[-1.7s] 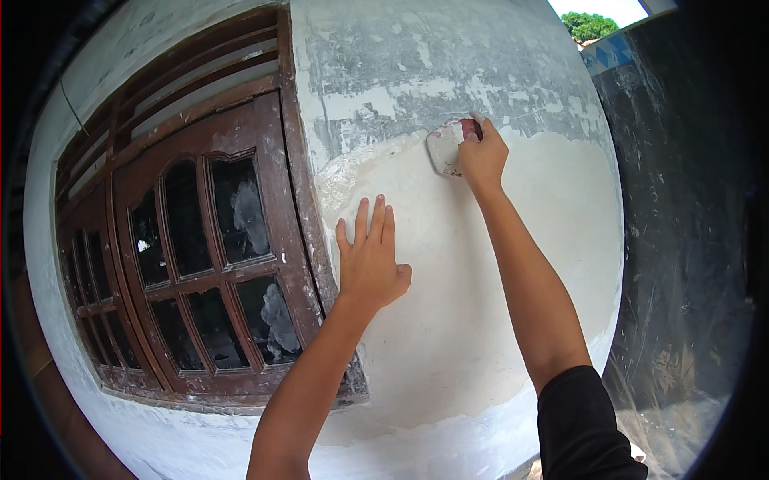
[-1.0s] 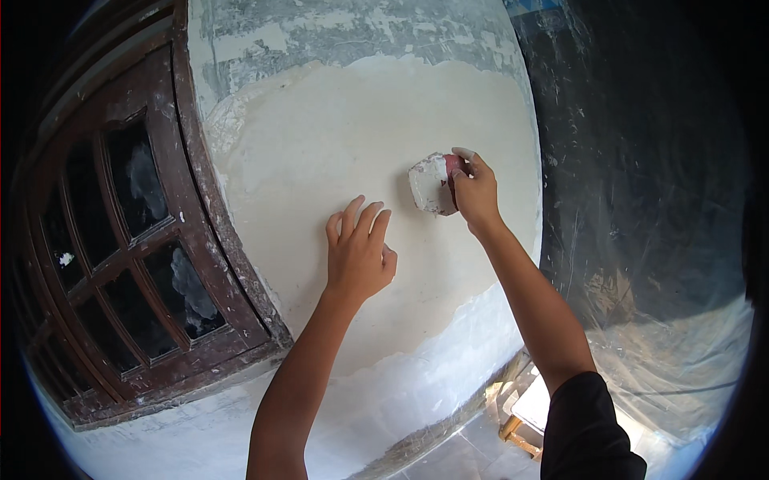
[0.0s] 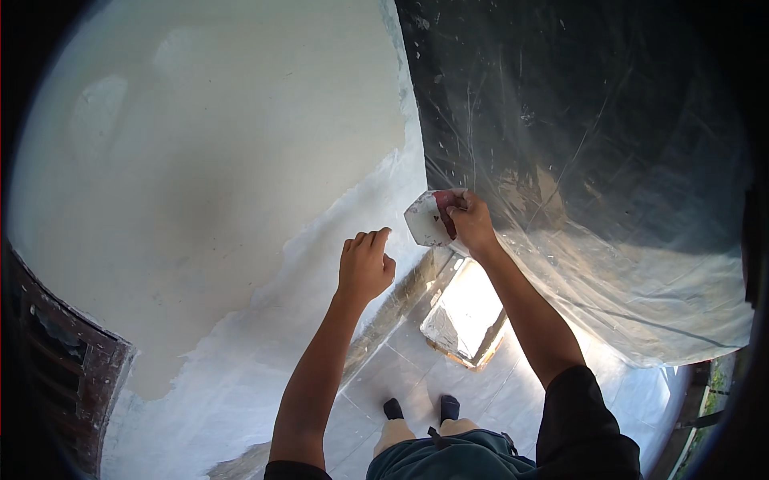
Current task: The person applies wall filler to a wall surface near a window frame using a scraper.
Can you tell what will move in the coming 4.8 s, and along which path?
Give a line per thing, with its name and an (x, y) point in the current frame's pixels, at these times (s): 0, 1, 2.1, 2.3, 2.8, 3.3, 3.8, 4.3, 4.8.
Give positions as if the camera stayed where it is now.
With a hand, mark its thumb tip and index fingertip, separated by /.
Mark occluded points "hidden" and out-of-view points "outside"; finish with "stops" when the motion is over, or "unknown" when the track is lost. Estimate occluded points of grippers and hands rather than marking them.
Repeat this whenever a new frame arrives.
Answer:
scraper with red handle: (433, 217) (477, 329) (465, 301) (465, 301) (464, 298) (465, 300) (467, 303) (468, 307) (465, 321)
left hand: (380, 257)/(387, 233) (441, 344)/(441, 329) (433, 352)/(425, 356) (434, 352)/(427, 357) (433, 353)/(426, 358) (435, 350)/(434, 353) (435, 349)/(435, 352) (436, 349)/(436, 351) (432, 350)/(428, 351)
right hand: (450, 209)/(444, 196) (487, 332)/(485, 328) (472, 301)/(469, 296) (473, 300)/(467, 294) (471, 297)/(465, 293) (472, 296)/(468, 290) (474, 299)/(472, 293) (475, 304)/(475, 298) (477, 320)/(477, 315)

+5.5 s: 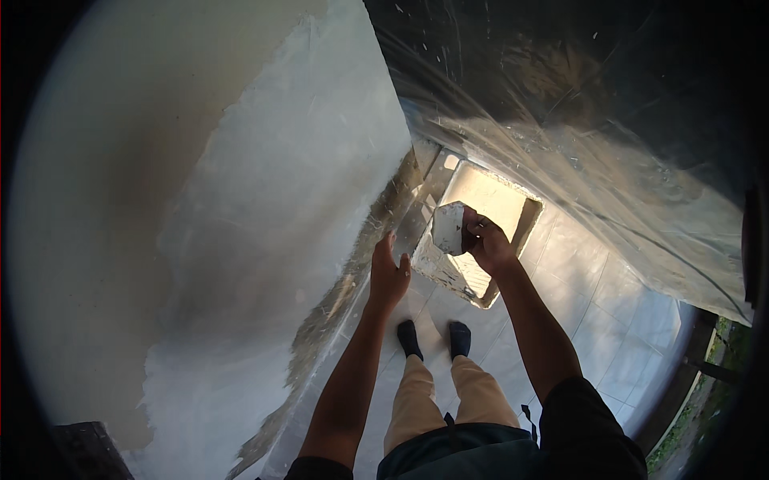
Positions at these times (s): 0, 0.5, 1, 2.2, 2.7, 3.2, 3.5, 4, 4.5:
scraper with red handle: (454, 228) (385, 163) (175, 168) hidden hidden hidden hidden hidden hidden
left hand: (404, 256)/(389, 230) (305, 227)/(286, 182) (109, 279)/(75, 243) unknown
right hand: (471, 224)/(458, 213) (406, 164)/(391, 145) (192, 163)/(179, 135) unknown

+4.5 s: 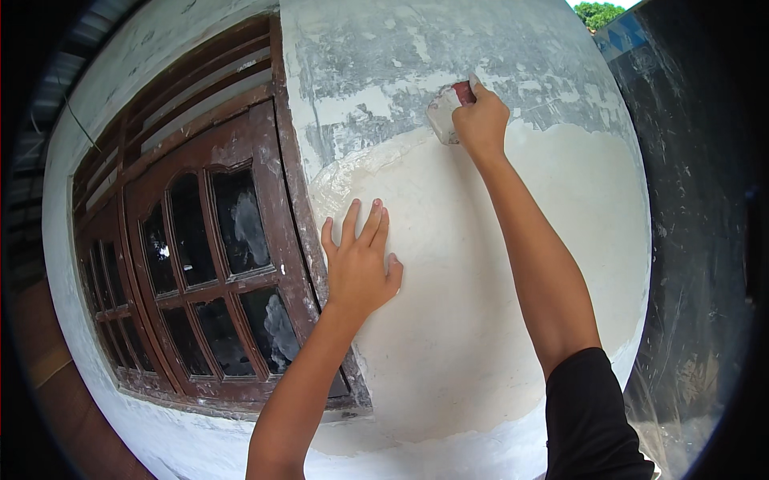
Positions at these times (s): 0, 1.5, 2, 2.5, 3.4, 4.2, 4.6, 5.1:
scraper with red handle: (451, 112) (442, 134) (445, 138) (367, 153) (364, 156) (399, 149) (383, 146) (438, 143)
right hand: (462, 106)/(464, 76) (454, 135)/(455, 100) (468, 138)/(467, 102) (402, 139)/(392, 104) (398, 141)/(391, 108) (428, 142)/(422, 107) (416, 137)/(411, 105) (456, 141)/(461, 111)

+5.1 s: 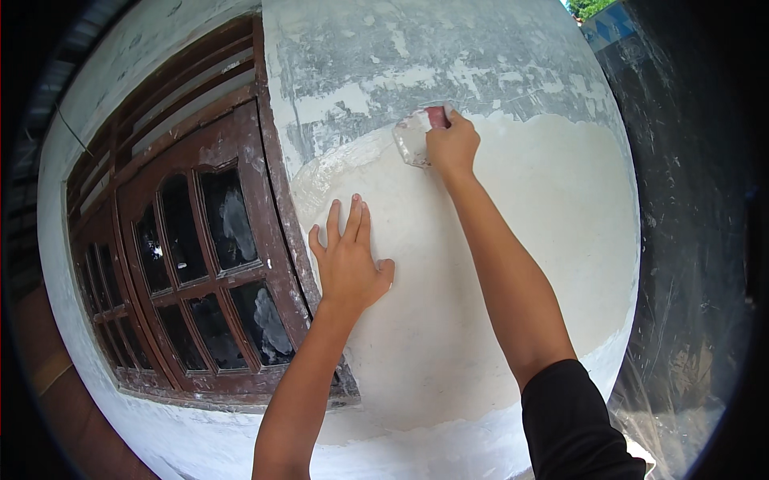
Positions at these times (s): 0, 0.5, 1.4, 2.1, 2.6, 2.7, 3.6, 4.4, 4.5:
scraper with red handle: (419, 136) (426, 165) (550, 266) (583, 377) (620, 433) (623, 444) outside (602, 470) (601, 471)
left hand: (378, 262)/(362, 207) (380, 254)/(363, 207) (501, 318)/(515, 286) (542, 412)/(553, 396) (582, 459)/(587, 448) (585, 466)/(589, 455) outside outside outside
right hand: (437, 133)/(442, 103) (448, 157)/(443, 129) (566, 268)/(564, 256) (595, 379)/(593, 369) (625, 435)/(627, 428) (628, 444)/(630, 439) outside (608, 474)/(605, 466) (607, 475)/(604, 466)

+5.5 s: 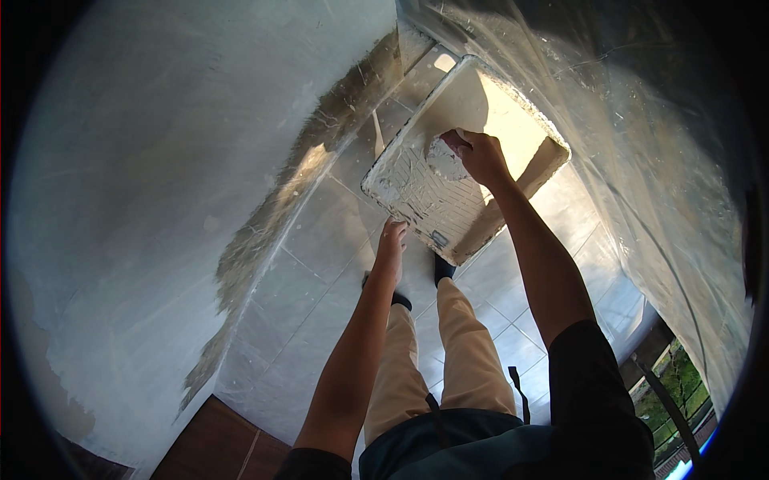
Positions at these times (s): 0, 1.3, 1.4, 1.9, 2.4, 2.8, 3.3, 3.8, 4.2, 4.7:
scraper with red handle: (448, 154) (437, 207) (436, 208) (410, 193) (211, 131) hidden hidden hidden hidden hidden
left hand: (404, 221)/(393, 218) (388, 208)/(391, 209) (388, 207)/(389, 209) (329, 195)/(341, 188) (123, 217)/(151, 175) unknown
right hand: (460, 149)/(456, 130) (444, 205)/(446, 193) (443, 205)/(445, 195) (429, 191)/(420, 175) (242, 136)/(229, 96) unknown

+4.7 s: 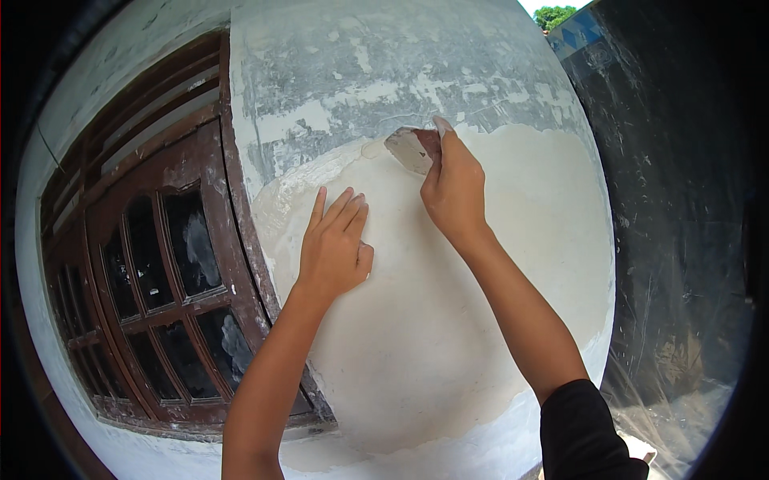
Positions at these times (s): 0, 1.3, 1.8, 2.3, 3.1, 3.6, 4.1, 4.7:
scraper with red handle: (415, 149) (412, 126) (393, 149) (432, 130) (371, 129) (371, 142) (427, 133) (419, 150)
right hand: (429, 168)/(425, 134) (425, 118)/(427, 91) (431, 134)/(428, 100) (445, 132)/(449, 98) (407, 120)/(412, 87) (406, 132)/(406, 102) (434, 133)/(435, 103) (434, 148)/(435, 114)

